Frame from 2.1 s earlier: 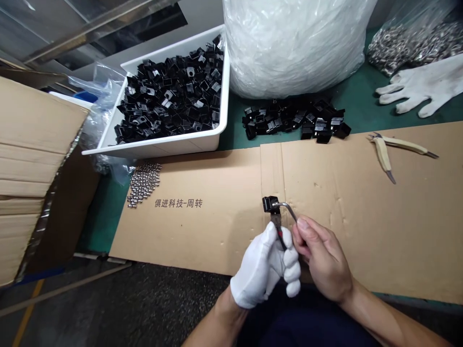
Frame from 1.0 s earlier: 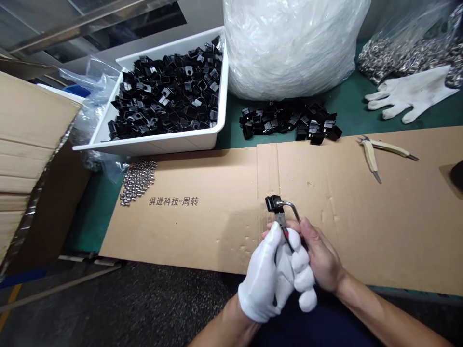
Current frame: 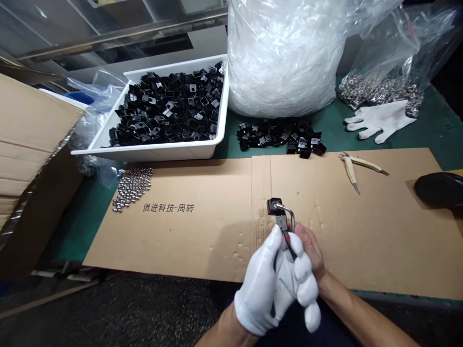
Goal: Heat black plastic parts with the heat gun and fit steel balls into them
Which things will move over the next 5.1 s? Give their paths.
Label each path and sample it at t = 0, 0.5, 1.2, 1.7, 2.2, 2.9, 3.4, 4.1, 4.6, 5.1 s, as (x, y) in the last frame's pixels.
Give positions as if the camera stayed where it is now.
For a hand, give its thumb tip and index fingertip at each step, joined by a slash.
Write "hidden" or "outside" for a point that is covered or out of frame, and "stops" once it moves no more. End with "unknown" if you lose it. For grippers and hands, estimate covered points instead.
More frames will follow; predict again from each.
red and black handled pliers: (286, 234) (275, 230) (264, 232) (266, 239) (264, 246) (210, 242) (172, 241) (172, 238) (128, 156) (158, 148)
L-shaped hex key: (292, 220) (291, 220) (290, 215) (292, 217) (295, 219) (234, 210) (165, 182) (148, 174) (200, 190) (256, 208)
black plastic part: (275, 206) (269, 208) (269, 213) (272, 218) (271, 223) (206, 217) (162, 225) (162, 223) (129, 139) hidden
small steel ball insert: (279, 206) (277, 209) (276, 210) (279, 214) (278, 221) (218, 211) (152, 184) hidden hidden hidden
left hand: (275, 227)/(299, 249) (271, 227)/(287, 250) (271, 232)/(267, 254) (269, 234)/(266, 259) (263, 238)/(263, 267) (204, 236)/(218, 253) (170, 237)/(176, 245) (170, 237)/(178, 242) (135, 168)/(140, 166) (160, 160)/(160, 159)
right hand: (295, 223)/(282, 244) (292, 228)/(288, 246) (294, 223)/(311, 246) (297, 219)/(321, 235) (298, 219)/(319, 241) (236, 211)/(242, 222) (158, 189)/(167, 188) (147, 182)/(160, 181) unknown

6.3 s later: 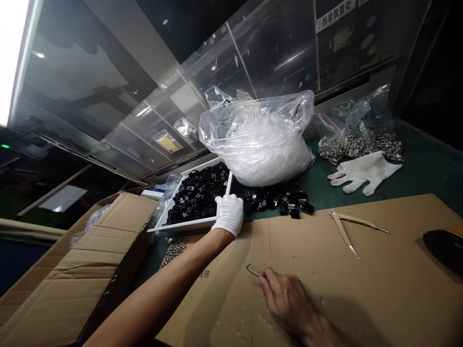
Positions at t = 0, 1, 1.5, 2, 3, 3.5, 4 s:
red and black handled pliers: hidden (258, 277) (260, 289) (263, 292) (250, 263) (249, 266) (243, 269)
L-shaped hex key: (257, 275) (288, 243) (278, 249) (276, 254) (289, 247) stops
black plastic part: hidden (268, 251) (272, 266) (273, 269) (254, 242) (255, 249) (252, 259)
left hand: (236, 204)/(238, 206) (259, 299)/(271, 294) (257, 306)/(278, 303) (264, 296)/(280, 313) (245, 264)/(263, 267) (243, 268)/(261, 275) (235, 262)/(253, 290)
right hand: (262, 280)/(264, 287) (282, 259)/(281, 240) (277, 265)/(273, 261) (276, 269)/(272, 262) unknown

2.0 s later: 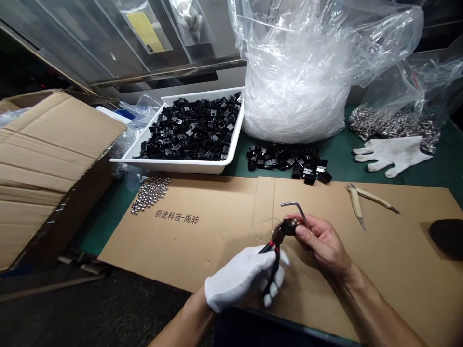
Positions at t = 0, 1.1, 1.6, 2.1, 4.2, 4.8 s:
red and black handled pliers: (274, 247) (258, 217) (254, 220) (244, 222) (240, 227) (241, 227)
L-shaped hex key: (302, 213) (315, 210) stops
yellow heat gun: (449, 238) hidden hidden hidden (364, 260) hidden
black plastic part: (289, 227) (265, 196) (265, 204) (256, 213) (253, 218) (254, 219)
left hand: (279, 251)/(289, 266) (256, 217)/(269, 223) (252, 221)/(264, 229) (237, 213)/(251, 241) (237, 216)/(243, 252) (237, 216)/(246, 250)

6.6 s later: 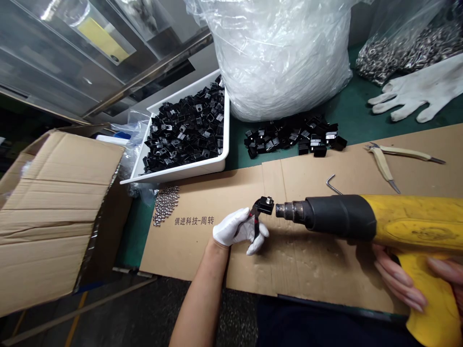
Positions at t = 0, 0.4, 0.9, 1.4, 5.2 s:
yellow heat gun: (402, 225) (401, 224) (401, 224) (401, 223) (414, 216)
left hand: (248, 208)/(266, 238) (248, 208)/(267, 238) (248, 208)/(267, 238) (249, 207)/(267, 238) (262, 220)/(266, 214)
right hand: (426, 260)/(380, 254) (427, 261)/(379, 252) (427, 260)/(381, 251) (426, 259)/(379, 252) (435, 251)/(392, 239)

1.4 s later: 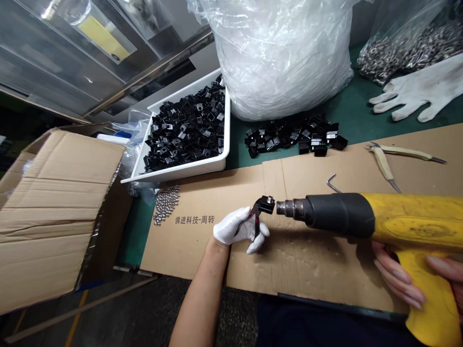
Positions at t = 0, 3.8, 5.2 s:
yellow heat gun: (401, 223) (414, 215) hidden
black plastic part: (267, 204) (273, 197) (278, 199)
left hand: (250, 206)/(267, 237) (262, 219)/(267, 213) (268, 220)/(269, 212)
right hand: (426, 258)/(379, 251) (435, 250)/(392, 239) unknown

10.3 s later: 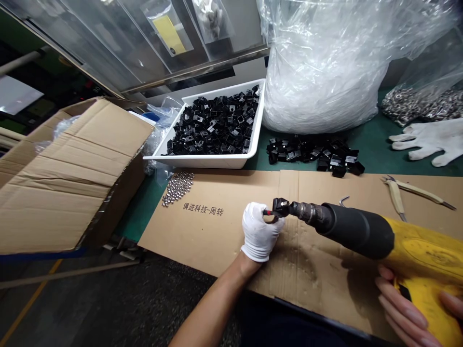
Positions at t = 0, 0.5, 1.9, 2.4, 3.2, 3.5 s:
red and black handled pliers: (269, 214) (269, 214) (269, 213) (258, 204) (258, 200) (281, 223)
L-shaped hex key: (343, 200) (343, 200) (343, 200) (343, 200) (343, 200) (355, 211)
yellow heat gun: (415, 255) (413, 253) (409, 254) outside outside outside
black plastic part: (281, 206) (281, 206) (280, 205) (260, 193) (262, 181) (285, 203)
left hand: (273, 212)/(268, 213) (273, 212)/(268, 213) (274, 212)/(268, 215) (272, 202)/(261, 205) (270, 203)/(267, 198) (278, 220)/(295, 234)
right hand: (444, 307)/(393, 277) (438, 298)/(386, 278) (418, 285)/(382, 280) outside/(437, 272) outside (353, 220)/(354, 221)

